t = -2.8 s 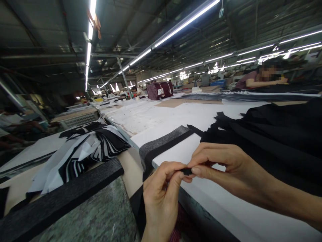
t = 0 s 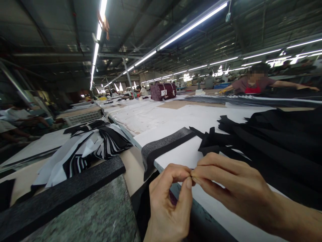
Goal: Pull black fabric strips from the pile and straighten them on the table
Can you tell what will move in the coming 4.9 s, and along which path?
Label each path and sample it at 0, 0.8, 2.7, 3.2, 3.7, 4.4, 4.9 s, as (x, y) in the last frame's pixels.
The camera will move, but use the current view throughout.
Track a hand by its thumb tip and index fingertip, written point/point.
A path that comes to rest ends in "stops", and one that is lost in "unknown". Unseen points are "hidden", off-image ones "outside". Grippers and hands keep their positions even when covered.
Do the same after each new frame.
black fabric strip: (202, 156) (210, 152) (246, 129) hidden hidden hidden hidden
stack of grey and black fabric strips: (164, 145) (164, 145) (168, 146) (175, 149) (175, 155) (176, 153) (177, 150)
black fabric strip: hidden hidden hidden hidden hidden (176, 152) (133, 170)
left hand: (189, 180)/(193, 182) (175, 161)/(178, 162) (162, 153)/(168, 154) (163, 149)/(166, 148) (208, 157)/(208, 159) (209, 151)/(208, 156) unknown
right hand: (200, 174)/(194, 183) (201, 165)/(206, 175) (241, 138)/(244, 139) (219, 170)/(209, 158) (220, 154)/(211, 147) (227, 139)/(221, 140) (214, 157)/(207, 152)

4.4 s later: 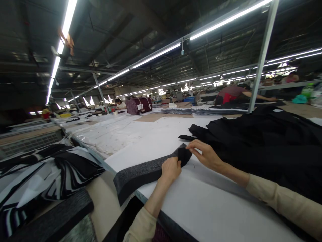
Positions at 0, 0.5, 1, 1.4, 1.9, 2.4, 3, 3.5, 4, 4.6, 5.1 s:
black fabric strip: (151, 169) (96, 207) outside (152, 213) (169, 211) (171, 195) (170, 198) (168, 200) (170, 195) (177, 202) (171, 210)
right hand: (191, 149)/(187, 150) (184, 167)/(179, 163) (184, 168)/(179, 163) (185, 152)/(181, 165) (194, 177)/(186, 170) (204, 165)/(199, 167) (203, 168)/(201, 171) (205, 171)/(203, 174) (205, 166)/(197, 166) (207, 172)/(195, 173) (208, 181)/(184, 179)

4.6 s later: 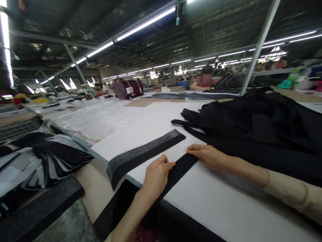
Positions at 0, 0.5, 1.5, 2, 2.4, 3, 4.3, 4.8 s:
black fabric strip: (167, 183) (161, 190) (176, 172) (171, 177) (172, 175) (170, 176) (175, 166) (184, 151)
left hand: (170, 165)/(178, 167) (157, 177)/(164, 176) (176, 156)/(179, 157) (166, 167)/(170, 166) (165, 170)/(167, 172) (162, 175)/(165, 172) (142, 197)/(150, 189) (171, 163)/(174, 162)
right hand: (198, 154)/(185, 155) (198, 162)/(174, 161) (202, 131)/(191, 129) (191, 148)/(181, 146) (184, 165)/(173, 158) (181, 167)/(171, 161) (167, 192)/(157, 176) (185, 155)/(177, 150)

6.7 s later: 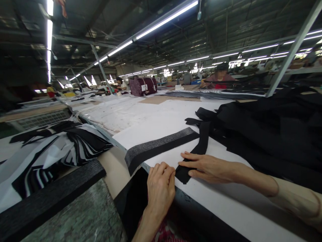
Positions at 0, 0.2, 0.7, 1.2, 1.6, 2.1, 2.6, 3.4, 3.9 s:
stack of grey and black fabric strips: (159, 146) (159, 146) (159, 146) (151, 142) (145, 138) (146, 137) (147, 137) (151, 139) (154, 144)
black fabric strip: (199, 151) (199, 151) (199, 151) (197, 158) (196, 148) (193, 137) (195, 137) (229, 165) hidden
left hand: (172, 170)/(175, 175) (171, 171)/(175, 175) (159, 165)/(163, 170) (160, 145)/(162, 142) (157, 139)/(160, 138) (160, 138)/(160, 138) (160, 138)/(160, 138) (168, 140)/(166, 139) (168, 143)/(171, 146)
right hand: (190, 173)/(177, 163) (188, 177)/(176, 167) (186, 184)/(174, 172) (184, 160)/(182, 158) (194, 166)/(188, 161) (192, 150)/(190, 155) (195, 144)/(189, 151) (202, 149)/(196, 138) unknown

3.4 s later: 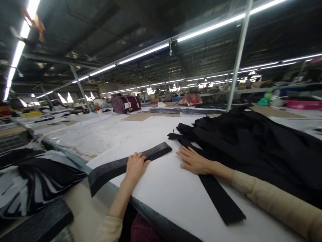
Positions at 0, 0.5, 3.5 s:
stack of grey and black fabric strips: (132, 161) (135, 167) (136, 167)
left hand: (150, 160)/(148, 159) (150, 163)/(153, 166) (98, 202)/(103, 203)

